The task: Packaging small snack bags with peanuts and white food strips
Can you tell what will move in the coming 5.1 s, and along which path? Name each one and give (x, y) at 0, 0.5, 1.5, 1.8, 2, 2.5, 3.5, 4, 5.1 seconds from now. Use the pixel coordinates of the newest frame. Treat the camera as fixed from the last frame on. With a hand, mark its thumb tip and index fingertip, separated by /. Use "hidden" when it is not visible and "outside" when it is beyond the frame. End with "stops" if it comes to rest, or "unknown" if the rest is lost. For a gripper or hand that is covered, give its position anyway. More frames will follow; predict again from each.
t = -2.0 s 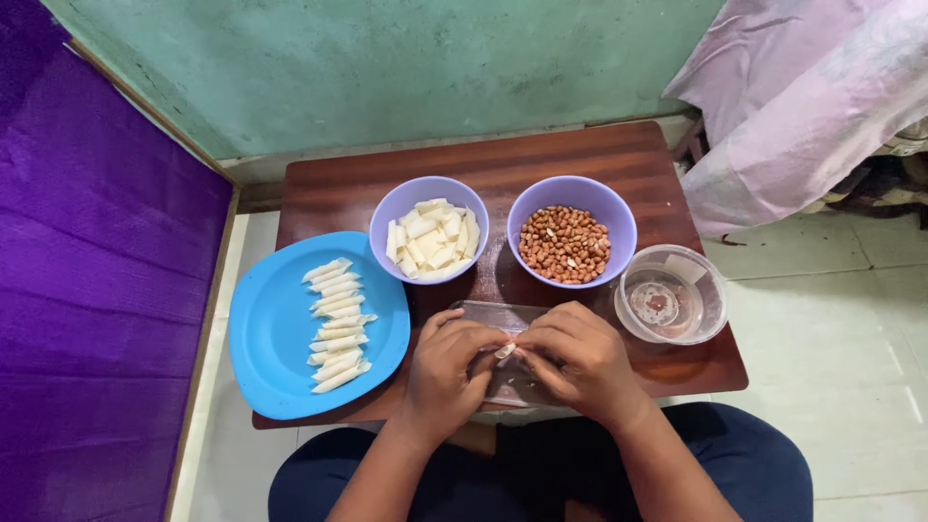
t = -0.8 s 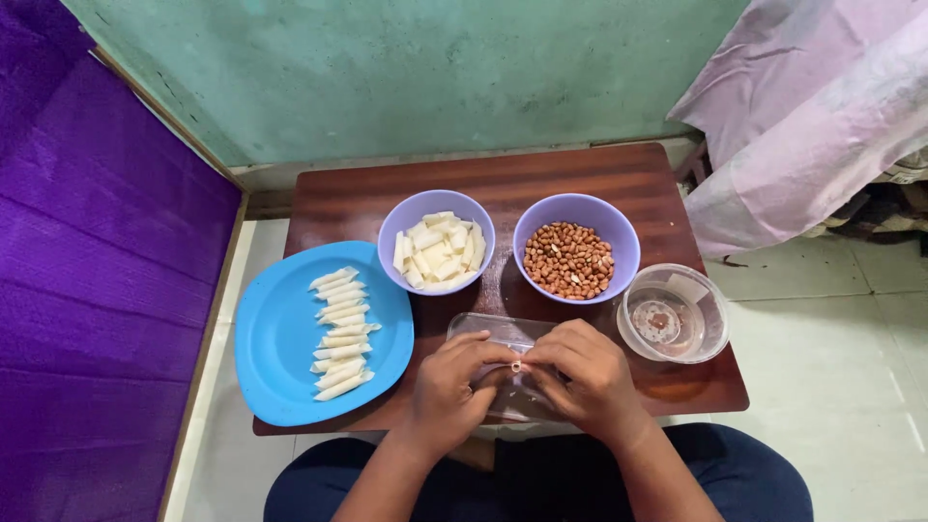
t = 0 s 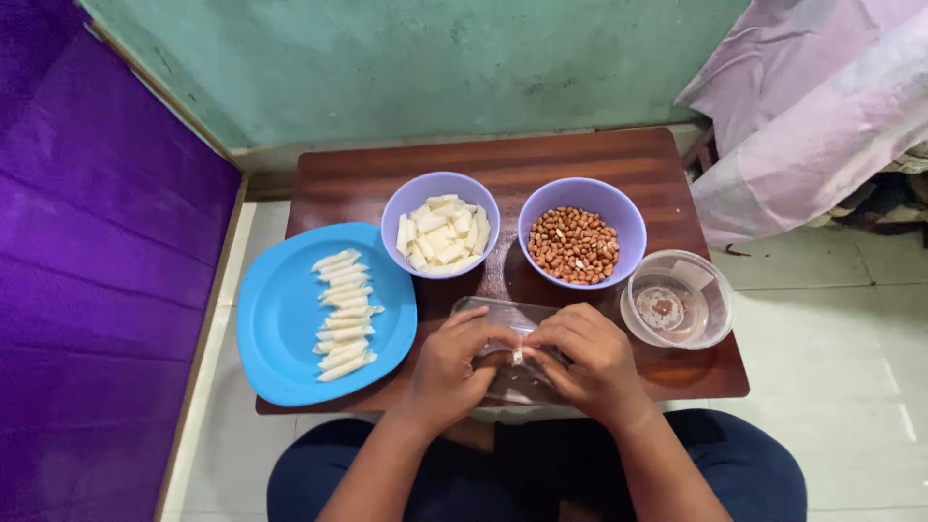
rolled white snack packet: (518, 357) (516, 345) (497, 338) (469, 352) (426, 346) (331, 340) (341, 323) (323, 329) (323, 329)
left hand: (505, 349)/(516, 345) (516, 351)/(517, 338) (501, 343)/(495, 329) (470, 358)/(470, 345) (427, 355)/(432, 346) (335, 348)/(338, 337) (329, 328)/(335, 326) (311, 323)/(305, 278) (309, 361)/(303, 302)
right hand: (524, 346)/(529, 342) (525, 341)/(524, 339) (520, 359)/(524, 335) (484, 356)/(481, 339) (439, 353)/(439, 338) (348, 334)/(342, 330) (362, 318)/(354, 318) (348, 327)/(335, 298) (370, 365)/(368, 297)

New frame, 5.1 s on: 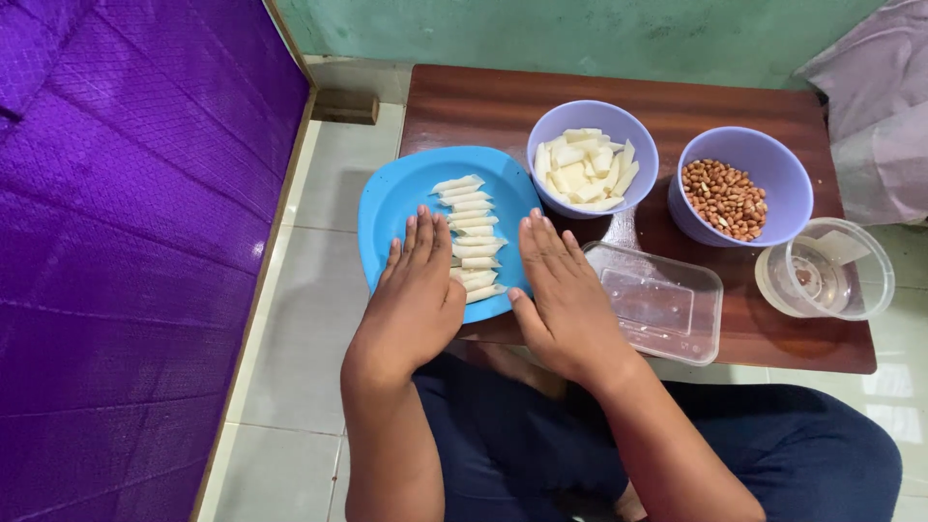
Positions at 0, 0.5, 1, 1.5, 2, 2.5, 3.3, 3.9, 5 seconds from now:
left hand: (451, 283)/(440, 222) (474, 299)/(464, 230) (554, 314)/(551, 248) (626, 321)/(638, 250) (666, 324)/(681, 256) (660, 319)/(671, 257) (704, 221)/(728, 180) (665, 212)/(670, 179) (694, 217)/(681, 189)
right hand: (512, 294)/(518, 224) (518, 319)/(527, 241) (592, 350)/(607, 260) (687, 352)/(719, 260) (701, 328)/(727, 264) (692, 318)/(713, 267) (721, 221)/(725, 185) (680, 226)/(691, 183) (696, 208)/(702, 185)

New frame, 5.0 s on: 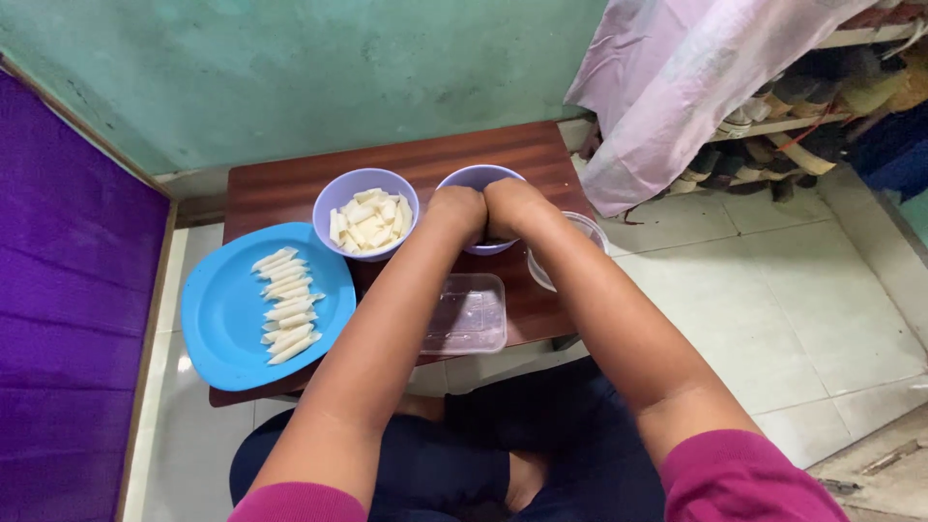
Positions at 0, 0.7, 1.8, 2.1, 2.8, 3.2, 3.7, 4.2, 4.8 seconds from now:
handful of peanuts: hidden (476, 173) (476, 203) (476, 204) (477, 208) (477, 209) hidden hidden hidden
left hand: (472, 238)/(462, 218) (468, 207)/(458, 191) (462, 212)/(460, 185) (467, 231)/(462, 207) (464, 232)/(461, 220) (463, 200)/(458, 193) (466, 208)/(463, 211) (464, 212)/(463, 215) (428, 201)/(436, 194)
right hand: (479, 230)/(484, 210) (482, 196)/(486, 193) (481, 209)/(476, 189) (471, 235)/(478, 208) (471, 242)/(476, 201) (474, 218)/(477, 190) (473, 230)/(480, 204) (482, 222)/(484, 213) (482, 212)/(478, 214)

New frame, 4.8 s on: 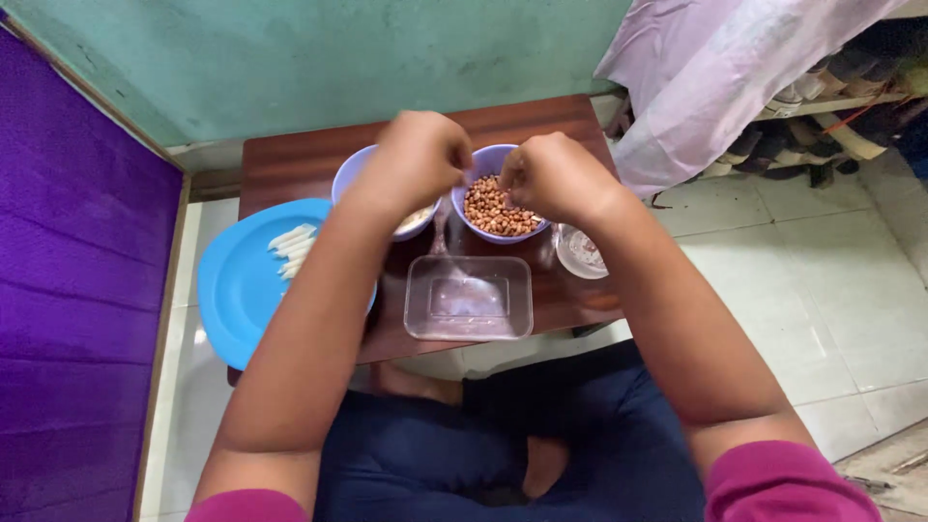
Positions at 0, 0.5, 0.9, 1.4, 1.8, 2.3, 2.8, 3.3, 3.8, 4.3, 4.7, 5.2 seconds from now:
thin white wrapper piece: hidden hidden hidden hidden (395, 216) (452, 265) (467, 299) (470, 311) (472, 311) (477, 315) stops
left hand: (457, 178)/(466, 171) (367, 218)/(370, 211) (380, 217)/(378, 215) (369, 210)/(374, 195) (392, 228)/(394, 201) (442, 271)/(442, 255) (454, 306)/(464, 292) (453, 312)/(463, 302) (452, 312)/(461, 299) (464, 320)/(470, 306) (465, 319)/(469, 303) (472, 326)/(473, 305)
right hand: (513, 192)/(508, 194) (422, 203)/(420, 202) (391, 213)/(397, 208) (390, 203)/(401, 200) (413, 218)/(410, 207) (456, 279)/(453, 255) (475, 301)/(477, 296) (475, 315)/(480, 311) (483, 313)/(485, 309) (484, 311)/(484, 304) stops

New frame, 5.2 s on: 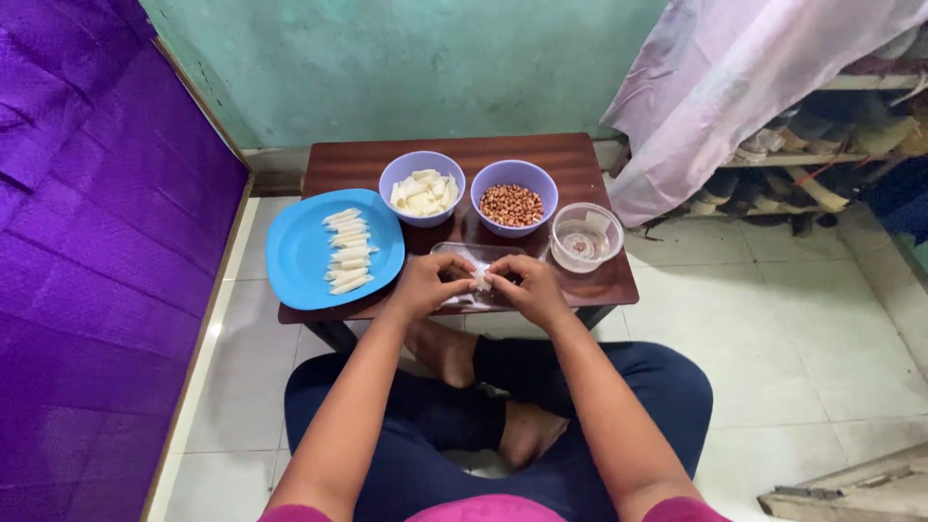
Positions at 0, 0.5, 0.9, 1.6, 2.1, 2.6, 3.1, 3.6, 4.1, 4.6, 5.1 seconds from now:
thin white wrapper piece: (481, 281) (484, 277) (482, 277) (483, 277) (479, 265) (478, 255) stops
left hand: (473, 289)/(475, 272) (473, 283)/(476, 268) (473, 283)/(476, 270) (474, 285)/(479, 274) (478, 275)/(480, 250) (476, 257)/(480, 234) (472, 261)/(474, 246) (467, 259)/(467, 249) (462, 256)/(455, 250) (462, 255)/(467, 246) (463, 254)/(471, 238)
right hand: (487, 278)/(487, 270) (485, 275)/(487, 268) (489, 275)/(489, 268) (490, 277)/(488, 269) (488, 270)/(482, 255) (487, 259)/(480, 246) (483, 259)/(479, 249) (480, 263)/(483, 250) (489, 262)/(486, 257) (484, 258)/(476, 252) (478, 263)/(481, 262)

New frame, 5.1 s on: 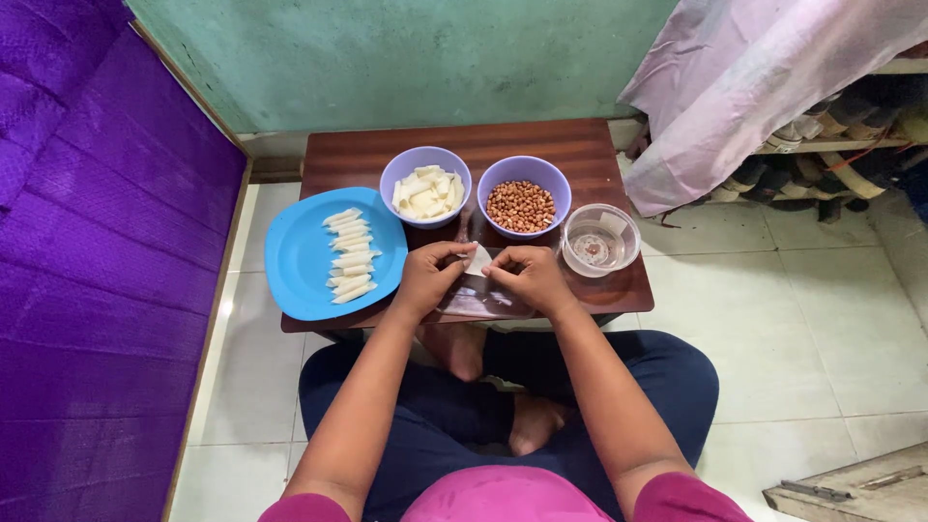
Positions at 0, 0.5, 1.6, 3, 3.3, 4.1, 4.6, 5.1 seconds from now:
left hand: (469, 263)/(477, 245) (471, 262)/(475, 240) (469, 265)/(475, 242) (475, 269)/(479, 249) (477, 262)/(480, 253) (513, 198)/(508, 207) (514, 198)/(510, 203) (517, 192)/(508, 203)
right hand: (485, 271)/(488, 270) (493, 274)/(487, 263) (491, 273)/(488, 258) (484, 268)/(484, 263) (506, 255)/(504, 250) (522, 207)/(528, 205) (524, 214)/(525, 207) (516, 211)/(521, 205)

